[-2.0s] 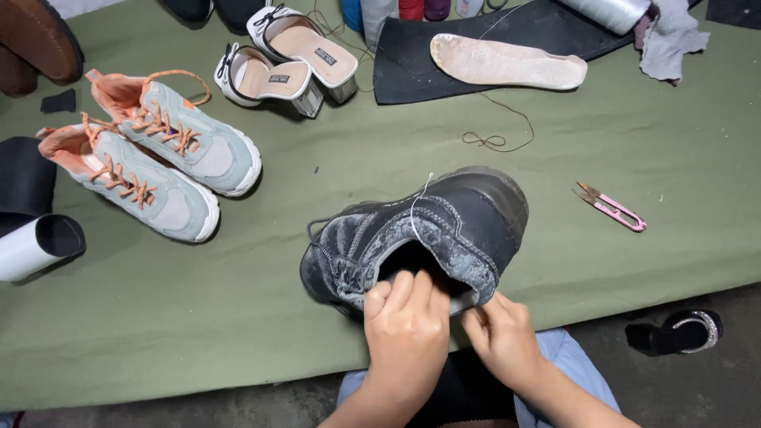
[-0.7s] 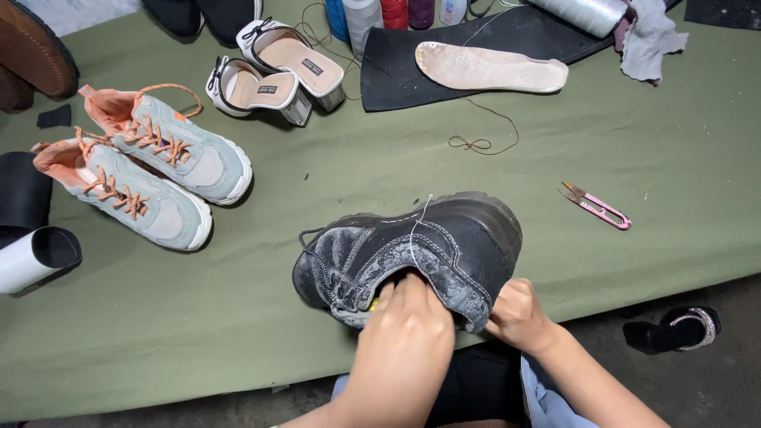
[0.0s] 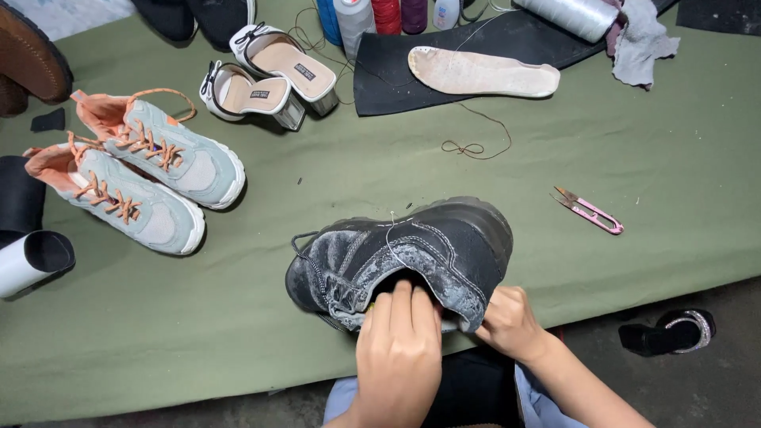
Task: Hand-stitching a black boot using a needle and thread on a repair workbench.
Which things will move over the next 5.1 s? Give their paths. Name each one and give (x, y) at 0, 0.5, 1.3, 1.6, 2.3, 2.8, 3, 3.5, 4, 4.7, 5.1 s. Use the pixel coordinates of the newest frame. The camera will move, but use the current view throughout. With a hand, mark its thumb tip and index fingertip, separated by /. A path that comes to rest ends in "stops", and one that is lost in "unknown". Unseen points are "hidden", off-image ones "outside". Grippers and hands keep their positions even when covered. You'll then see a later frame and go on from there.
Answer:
black boot: (400, 262) (403, 263) (394, 236) (396, 223) (402, 232) (406, 234) (410, 237) (410, 245) (406, 240) (408, 234) (429, 240)
wooden-handled stitching awl: hidden hidden (464, 280) (457, 260) hidden hidden hidden (457, 271) (468, 269) (476, 287) (579, 286)
white stitching thread: (389, 241) (403, 245) (461, 203) (457, 172) (457, 183) (459, 176) (464, 177) (447, 270) (449, 264) (456, 266) (447, 244)
left hand: (429, 307)/(423, 304) (425, 303)/(432, 300) (450, 248)/(463, 238) (461, 195)/(474, 190) (490, 226)/(456, 217) (499, 225)/(461, 211) (505, 228)/(463, 210) (504, 237)/(469, 208) (505, 236)/(469, 206) (501, 208)/(474, 195) (483, 221)/(454, 194)
right hand: (460, 310)/(474, 316) (473, 312)/(497, 322) (454, 285)/(457, 264) (450, 263)/(447, 248) (450, 271)/(455, 262) (447, 271)/(454, 261) (449, 271)/(454, 261) (459, 282)/(463, 271) (460, 278)/(471, 268) (471, 294)/(477, 299) (569, 292)/(565, 277)

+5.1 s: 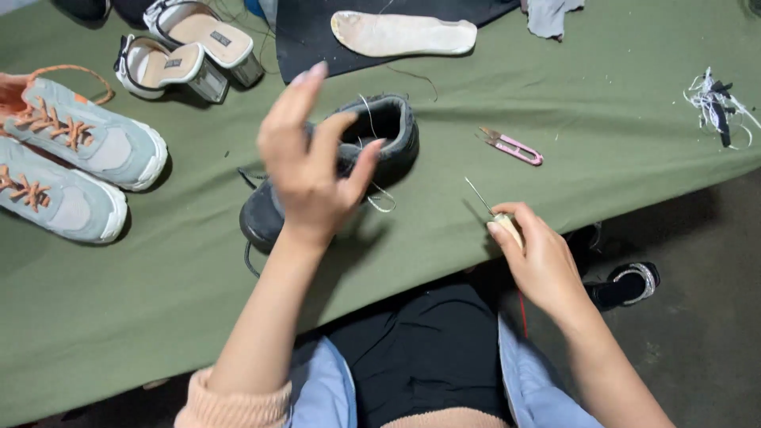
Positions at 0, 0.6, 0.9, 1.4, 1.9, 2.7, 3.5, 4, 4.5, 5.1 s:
black boot: (333, 172) (327, 164) (329, 163) (329, 158) (330, 159) (334, 149) (332, 136) (329, 133) (340, 140) (294, 132)
wooden-handled stitching awl: (503, 222) (414, 206) (411, 201) (412, 200) (396, 198) (407, 206) (361, 137) (364, 130) (357, 159) (347, 198)
white stitching thread: (380, 200) (380, 200) (380, 200) (380, 200) (380, 200) (380, 200) (351, 139) (352, 132) (347, 133) (302, 114)
left hand: (381, 144)/(355, 124) (369, 180)/(361, 146) (367, 176)/(359, 155) (369, 163)/(362, 158) (371, 168)/(366, 174) (346, 192)/(356, 198) (355, 116)/(350, 107) (355, 107)/(347, 102) (362, 118)/(352, 113) (307, 151)/(292, 143)
right hand: (494, 228)/(492, 217) (409, 215)/(405, 201) (407, 212)/(401, 199) (407, 210)/(402, 200) (395, 214)/(397, 199) (398, 218)/(396, 212) (396, 159)/(392, 158) (376, 135)/(375, 144) (383, 149)/(383, 155) (349, 202)/(338, 178)

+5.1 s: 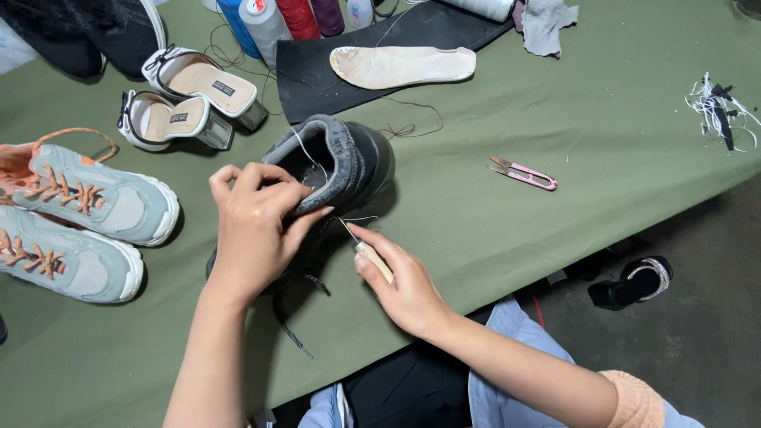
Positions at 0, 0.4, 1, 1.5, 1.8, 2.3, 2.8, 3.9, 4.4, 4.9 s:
black boot: (312, 196) (300, 182) (317, 230) (317, 230) (317, 230) (317, 230) (325, 223) (411, 209) (407, 211) (412, 217)
wooden-handled stitching awl: (370, 256) (372, 249) (396, 285) (396, 285) (396, 285) (396, 285) (387, 277) (432, 184) (444, 189) (447, 185)
left hand: (324, 208)/(309, 203) (301, 197)/(283, 193) (401, 241)/(402, 231) unknown
right hand: (369, 253)/(354, 227) (382, 250)/(352, 241) (501, 315)/(473, 293) (470, 310)/(445, 293) (459, 311)/(434, 296) (445, 282)/(430, 265) (389, 278)/(383, 254) (483, 188)/(471, 185) (464, 201)/(455, 208) (450, 203)/(451, 212)

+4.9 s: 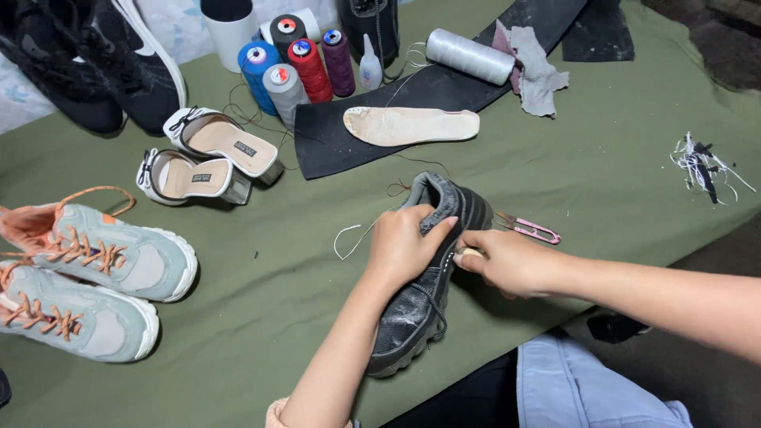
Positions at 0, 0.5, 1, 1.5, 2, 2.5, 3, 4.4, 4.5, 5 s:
black boot: (428, 273) (355, 255) (359, 260) (357, 253) (357, 253) (357, 255) (357, 254) (358, 254) (357, 254) (364, 271)
wooden-handled stitching awl: (468, 254) (415, 278) (415, 295) (411, 281) (413, 285) (410, 282) (407, 283) (416, 288) (415, 287) (417, 293)
left hand: (452, 226)/(439, 230) (406, 246)/(392, 257) (384, 291)/(332, 236) (377, 266)/(331, 244) (378, 265)/(331, 242) (378, 266)/(330, 243) (378, 266)/(331, 244) (378, 265)/(333, 245) (377, 265)/(331, 245) (362, 312)/(314, 289)
right hand: (465, 260)/(466, 268) (410, 273)/(397, 273) (405, 290)/(405, 298) (409, 277)/(393, 278) (413, 281)/(395, 276) (413, 291)/(402, 274) (414, 295)/(406, 272) (420, 291)/(402, 280) (421, 289)/(403, 281) (427, 326)/(441, 345)

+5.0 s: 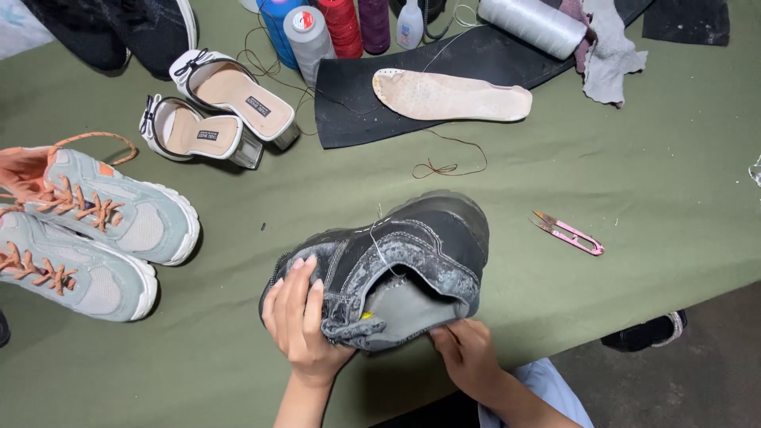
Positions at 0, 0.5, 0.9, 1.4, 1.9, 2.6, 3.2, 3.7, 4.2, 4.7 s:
black boot: (378, 273) (378, 277) (381, 259) (389, 251) (375, 260) (392, 289) (393, 291) (392, 284) (373, 253) (380, 264)
wooden-handled stitching awl: (433, 298) (435, 304) (436, 308) (436, 316) (437, 308) hidden hidden (452, 337) (442, 278) (448, 304)
white stitching thread: (377, 244) (377, 244) (377, 244) (377, 244) (387, 233) (398, 221) (393, 221) (388, 221) (426, 211) (464, 237)
left hand: (371, 322)/(319, 288) (367, 317)/(322, 286) (398, 284)/(347, 249) (440, 249)/(394, 247) (414, 227)/(416, 230) (375, 296)/(388, 302) (390, 293)/(404, 307) (425, 267)/(428, 283) (427, 236)/(421, 237) (453, 242)/(448, 245)
right hand: (438, 328)/(449, 349) (439, 330)/(444, 350) (438, 312)/(426, 291) (438, 301)/(414, 297) (435, 303)/(419, 285) (430, 343)/(414, 326) (440, 346)/(434, 348) (445, 342)/(454, 349) (441, 297)/(432, 275) (437, 299)/(437, 296)

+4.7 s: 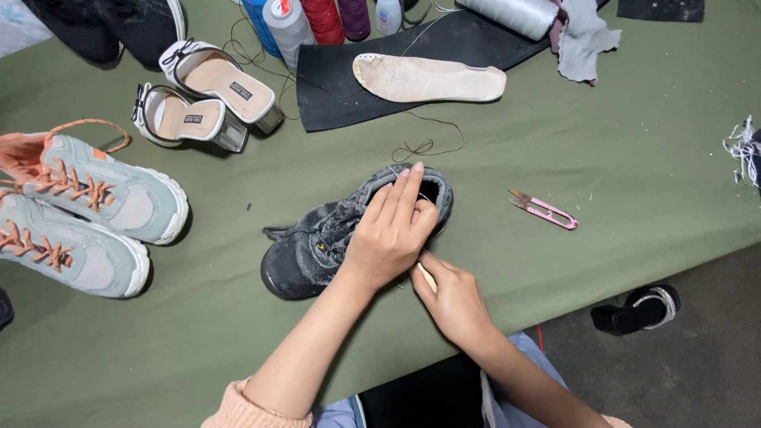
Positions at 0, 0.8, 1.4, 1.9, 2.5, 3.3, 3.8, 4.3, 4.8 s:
wooden-handled stitching awl: (426, 277) (418, 279) (418, 276) (423, 279) (453, 318) (514, 251) stops
white stitching thread: (424, 200) (397, 190) (415, 266) (418, 268) (423, 269) (428, 264) (417, 257) (416, 258) (411, 263)
left hand: (418, 207)/(416, 213) (421, 214)/(420, 208) (421, 207)/(416, 190) (458, 223)/(457, 187) (458, 204)/(456, 168) (412, 283)/(406, 263) (407, 276)/(405, 270) (403, 266)/(407, 265) (406, 275)/(410, 269)
right hand: (415, 272)/(416, 270) (411, 277)/(412, 267) (413, 279)/(412, 267) (415, 276)/(411, 265) (446, 324)/(453, 314) (476, 258)/(480, 247) (425, 274)/(428, 272) (434, 270)/(417, 259) (415, 282)/(411, 262)

